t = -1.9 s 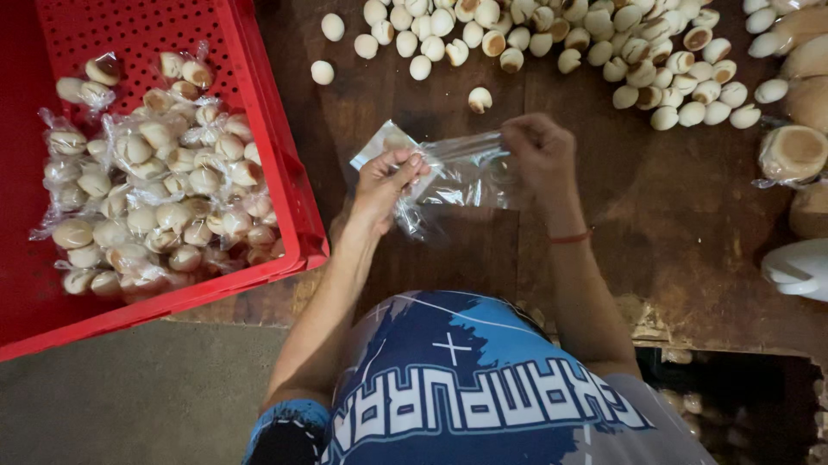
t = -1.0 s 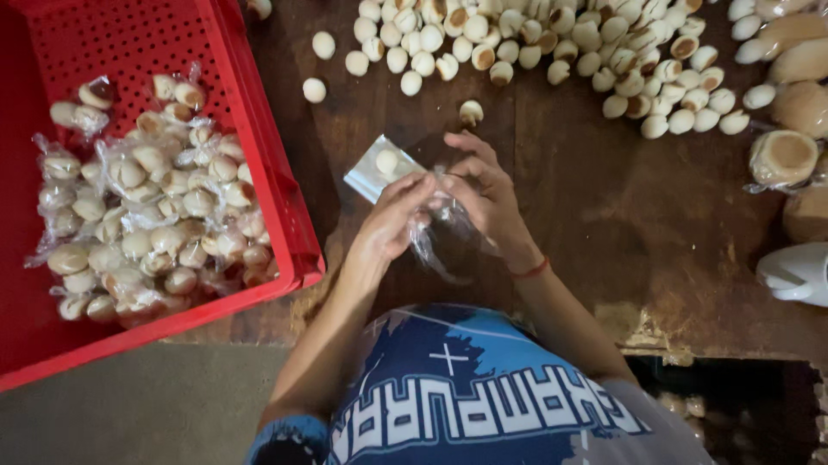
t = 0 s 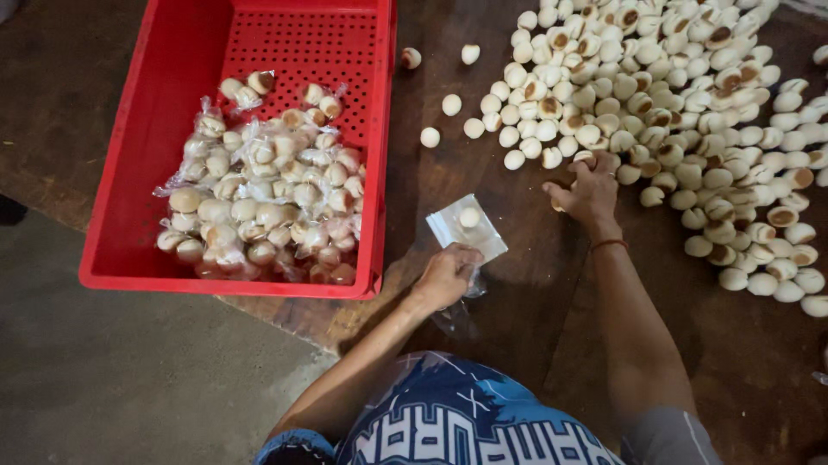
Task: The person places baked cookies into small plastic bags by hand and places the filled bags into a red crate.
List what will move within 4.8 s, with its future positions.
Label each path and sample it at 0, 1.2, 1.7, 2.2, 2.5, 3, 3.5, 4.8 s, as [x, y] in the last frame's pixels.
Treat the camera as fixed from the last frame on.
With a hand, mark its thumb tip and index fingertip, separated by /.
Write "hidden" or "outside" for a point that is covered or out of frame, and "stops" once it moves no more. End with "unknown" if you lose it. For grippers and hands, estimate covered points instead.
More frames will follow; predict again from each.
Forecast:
clear plastic bag: [459, 294] [450, 278] [488, 259] [498, 261] [508, 246] [522, 236] [539, 240] [521, 256]
handful of round cookies: [569, 185] [549, 214] [547, 261] [516, 251] [517, 237] [512, 260] [533, 243] [521, 262]
left hand: [473, 266]/[481, 262] [478, 252]/[486, 224] [499, 257]/[512, 217] [491, 259]/[510, 227] [505, 237]/[519, 205] [512, 229]/[532, 192] [525, 227]/[538, 213] [525, 234]/[525, 230]
right hand: [543, 190]/[569, 169] [543, 226]/[545, 199] [561, 250]/[552, 232] [530, 256]/[514, 237] [523, 262]/[534, 219] [546, 240]/[547, 235] [563, 246]/[559, 255] [536, 251]/[526, 243]

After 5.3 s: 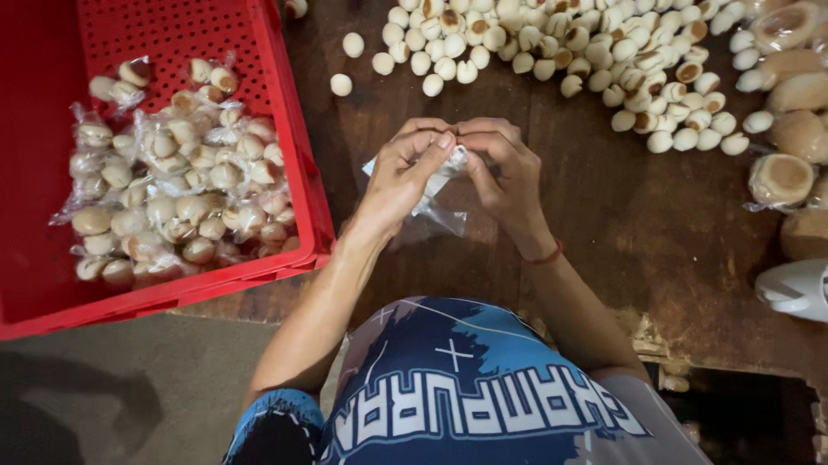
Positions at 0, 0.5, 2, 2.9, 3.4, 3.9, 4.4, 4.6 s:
clear plastic bag: [450, 161] [415, 182] hidden hidden hidden hidden hidden hidden
handful of round cookies: [453, 163] [415, 186] hidden hidden hidden hidden hidden hidden
clear plastic bag: hidden hidden [486, 143] [474, 177] [438, 186] [452, 137] [459, 163] [468, 141]
handful of round cookies: hidden hidden hidden hidden [639, 86] [538, 123] [456, 157] [457, 154]
left hand: [445, 144]/[456, 155] [393, 156]/[394, 155] [450, 147]/[454, 141] [463, 172]/[459, 153] [426, 176]/[436, 161] [447, 155]/[451, 112] [445, 173]/[445, 127] [446, 146]/[456, 104]
right hand: [461, 154]/[463, 140] [436, 183]/[439, 183] [518, 129]/[518, 137] [482, 174]/[484, 175] [613, 98]/[627, 67] [561, 107]/[538, 106] [474, 165]/[465, 142] [505, 151]/[488, 123]

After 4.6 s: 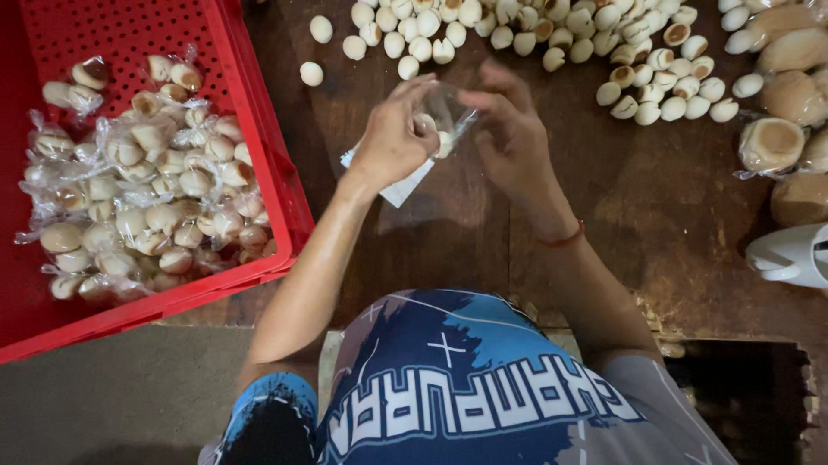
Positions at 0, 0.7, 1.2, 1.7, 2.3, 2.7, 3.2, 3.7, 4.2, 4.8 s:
clear plastic bag: [446, 123] [463, 142] [442, 162] [433, 158] [407, 175] [411, 190] [89, 191] hidden hidden hidden
handful of round cookies: [436, 137] [467, 147] [442, 166] [433, 164] [409, 180] [411, 196] [95, 200] hidden hidden hidden
stack of plastic bags: [395, 178] [395, 178] [395, 178] [395, 178] [395, 178] [395, 178] [395, 178] [395, 178] [395, 178] [406, 165]
single round cookie: [388, 140] [388, 140] [388, 140] [388, 140] [388, 140] [388, 140] [388, 140] [388, 140] [388, 140] [467, 127]
left hand: [425, 129]/[433, 86] [425, 103]/[425, 96] [440, 140]/[443, 159] [434, 134]/[440, 132] [408, 157]/[417, 153] [410, 179]/[408, 174] [76, 182]/[81, 190] [181, 203]/[173, 180] [249, 187]/[224, 158] [389, 154]/[364, 114]
right hand: [485, 131]/[465, 103] [496, 110]/[490, 107] [434, 145]/[439, 132] [437, 150]/[436, 141] [418, 162]/[414, 150] [422, 179]/[419, 174] [464, 155]/[458, 147] [455, 173]/[450, 173] [433, 166]/[433, 158] [461, 138]/[460, 111]

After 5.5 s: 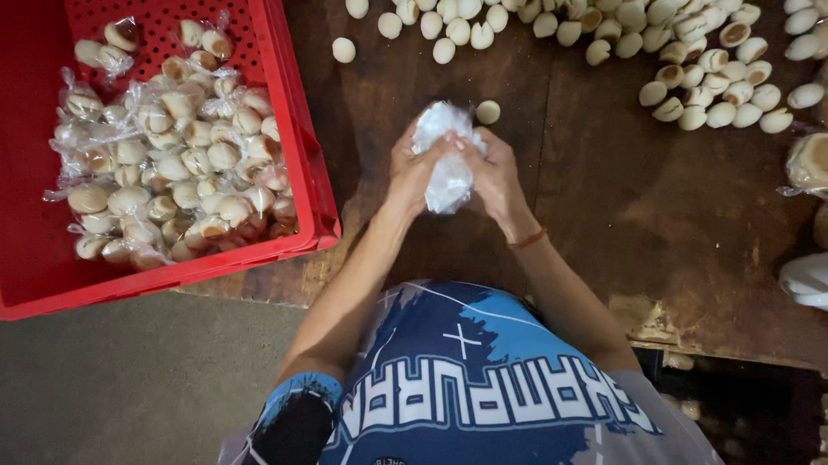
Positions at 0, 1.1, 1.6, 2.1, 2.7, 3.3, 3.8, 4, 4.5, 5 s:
stack of plastic bags: [445, 158] [436, 196] [443, 209] [474, 206] [489, 189] [478, 222] [485, 213] [487, 206] [496, 198] [501, 166]
clear plastic bag: hidden [482, 173] [460, 180] [461, 162] [455, 165] [453, 178] [443, 182] [444, 177] [456, 173] [519, 88]
handful of round cookies: hidden hidden hidden hidden hidden hidden outside outside outside [547, 130]
cluster of loose round cookies: [719, 93] [719, 93] [719, 93] [719, 93] [711, 90] [609, 89] [598, 83] stops
left hand: [453, 146]/[435, 114] [475, 158]/[461, 114] [453, 167]/[452, 164] [445, 152]/[445, 136] [436, 165]/[458, 161] [443, 188]/[449, 176] [436, 196]/[443, 184] [436, 188]/[443, 177] [450, 189]/[457, 173] [511, 116]/[525, 61]
right hand: [459, 144]/[457, 139] [477, 118]/[494, 143] [475, 131]/[483, 148] [485, 152]/[487, 150] [747, 71]/[776, 66] [652, 42]/[663, 22] [802, 14]/outside [786, 1]/outside outside [545, 107]/[522, 93]

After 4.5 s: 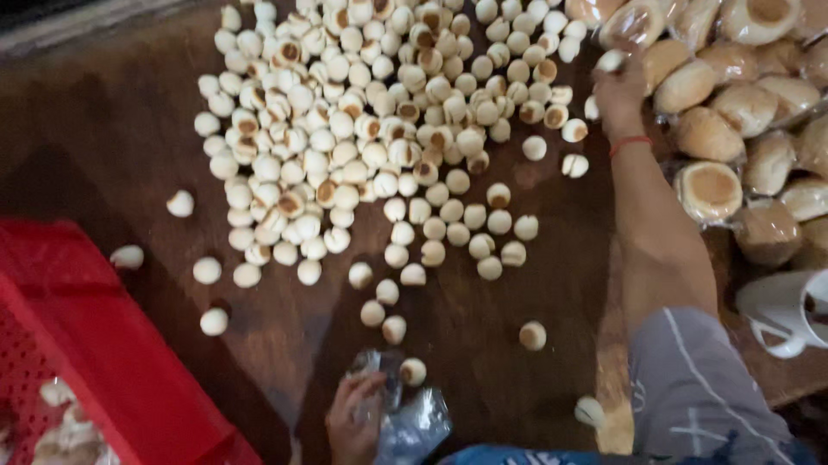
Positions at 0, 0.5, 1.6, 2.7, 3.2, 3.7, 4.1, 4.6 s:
stack of plastic bags: [414, 426] [377, 439] outside outside outside outside outside outside
clear plastic bag: [378, 375] [376, 329] [305, 411] [361, 389] [357, 418] [290, 449] [298, 417] [310, 445]
handful of round cookies: [608, 67] [422, 360] [286, 396] [369, 398] [361, 421] [294, 454] [301, 419] [313, 451]
left hand: [378, 393]/[377, 376] [383, 357]/[369, 307] [290, 448]/[288, 431] [354, 376]/[349, 370] [331, 402]/[329, 395] [273, 408]/[280, 398] [278, 407]/[285, 395] [307, 415]/[303, 408]
right hand: [590, 73]/[607, 44] [405, 351]/[383, 330] [380, 425]/[378, 426] [378, 380]/[371, 374] [375, 386]/[373, 388] [271, 451]/[258, 458] [320, 397]/[312, 405] [311, 434]/[305, 443]

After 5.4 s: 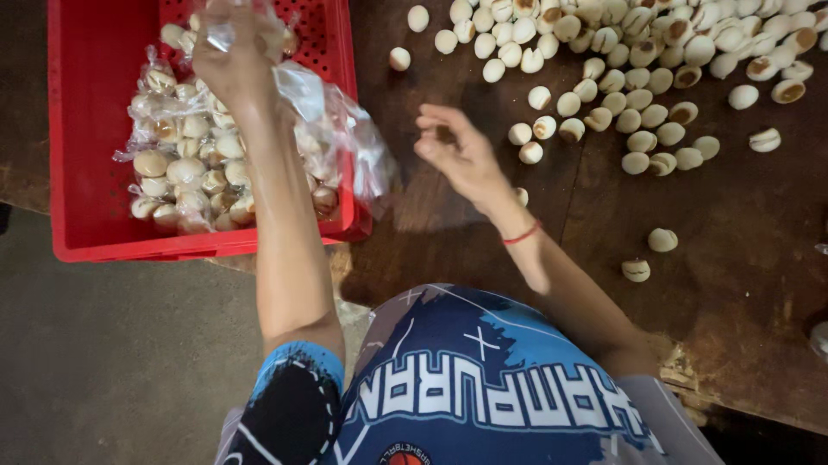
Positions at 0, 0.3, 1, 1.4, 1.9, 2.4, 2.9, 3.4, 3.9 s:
stack of plastic bags: [310, 101] [337, 105] [426, 194] [441, 200] [447, 208] [445, 210] [450, 212] [440, 206] [478, 232]
clear plastic bag: [246, 32] [263, 27] [275, 32] stops
handful of round cookies: [246, 32] [261, 27] [272, 33] stops
clear plastic bag: [365, 155] [388, 155] [499, 127] [492, 156] [496, 170] [493, 177] [499, 178] [543, 127] [518, 100]
left hand: [246, 6]/[254, 9] [278, 11]/[279, 8] [466, 131]/[453, 87] [469, 136]/[462, 143] [469, 133]/[473, 135] [467, 150]/[473, 152] [481, 159]/[478, 163] [443, 167]/[453, 147] [485, 185]/[469, 147]
right hand: [425, 145]/[427, 112] [407, 135]/[404, 91] [492, 140]/[488, 147] [517, 123]/[507, 131] [537, 122]/[528, 128] [517, 139]/[533, 118] [509, 139]/[504, 154] [574, 93]/[559, 91] [563, 73]/[555, 70]

